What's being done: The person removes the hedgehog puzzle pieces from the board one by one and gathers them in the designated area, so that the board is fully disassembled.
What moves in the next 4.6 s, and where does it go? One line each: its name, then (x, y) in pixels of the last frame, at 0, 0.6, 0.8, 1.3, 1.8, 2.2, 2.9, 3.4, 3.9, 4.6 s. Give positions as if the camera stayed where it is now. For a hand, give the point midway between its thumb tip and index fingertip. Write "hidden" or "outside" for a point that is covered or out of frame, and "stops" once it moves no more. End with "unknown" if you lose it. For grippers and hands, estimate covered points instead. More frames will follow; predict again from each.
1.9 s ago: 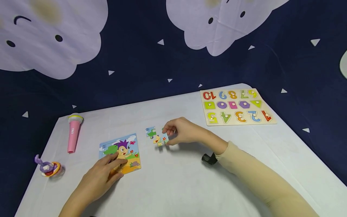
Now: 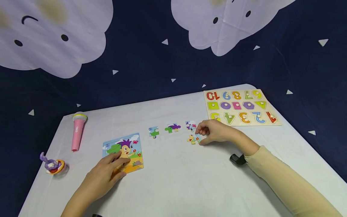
left hand: (128, 169) (129, 169) (128, 169) (120, 170) (113, 175) stops
right hand: (200, 140) (199, 140) (196, 138) (176, 135) (147, 141) (133, 151) (124, 156) stops

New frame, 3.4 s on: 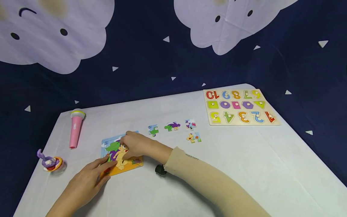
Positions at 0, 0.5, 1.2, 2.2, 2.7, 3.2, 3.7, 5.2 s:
puzzle piece with hedgehog face and body: (121, 152) (121, 152) (121, 150) (126, 147) (146, 137) (163, 135) (174, 138) (175, 141)
right hand: (121, 153) (120, 152) (121, 152) (127, 148) (146, 136) (163, 134) (174, 138) (177, 141)

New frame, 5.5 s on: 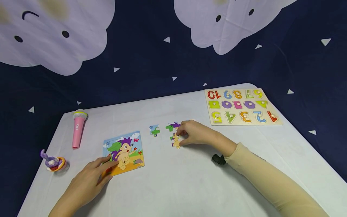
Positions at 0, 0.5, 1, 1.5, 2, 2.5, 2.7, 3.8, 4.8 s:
left hand: (116, 172) (116, 172) (116, 172) (115, 174) (112, 177) stops
right hand: (179, 141) (179, 142) (179, 142) (174, 140) (151, 144) (125, 152) (120, 153) (117, 158) (116, 158)

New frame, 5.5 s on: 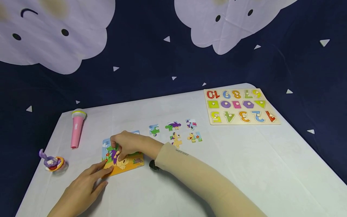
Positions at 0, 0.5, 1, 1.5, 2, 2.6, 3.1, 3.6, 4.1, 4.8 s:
puzzle piece with purple spines and red flower: (110, 155) (111, 155) (111, 153) (119, 146) (135, 141) (150, 144) (156, 143) stops
right hand: (116, 156) (116, 154) (117, 153) (124, 145) (139, 140) (156, 143) (161, 142) stops

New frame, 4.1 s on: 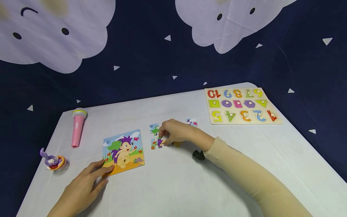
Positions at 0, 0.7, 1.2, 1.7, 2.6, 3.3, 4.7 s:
left hand: (111, 176) (112, 176) (114, 172) (122, 172) stops
right hand: (163, 143) (162, 142) (154, 143) (139, 154) (133, 160) (135, 159) (135, 157)

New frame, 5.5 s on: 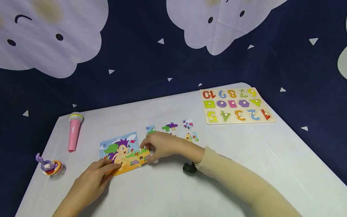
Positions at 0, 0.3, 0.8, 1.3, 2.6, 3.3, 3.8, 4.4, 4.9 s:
orange corner puzzle piece with grey rock: (144, 157) (155, 155) (175, 154) (189, 154) (198, 153) stops
left hand: (117, 174) (117, 174) (117, 174) (117, 174) (117, 174) (117, 174) (117, 174) (113, 176) (108, 177)
right hand: (145, 156) (155, 154) (175, 152) (190, 154) (198, 154) (198, 154) (182, 147) (152, 155) (133, 163)

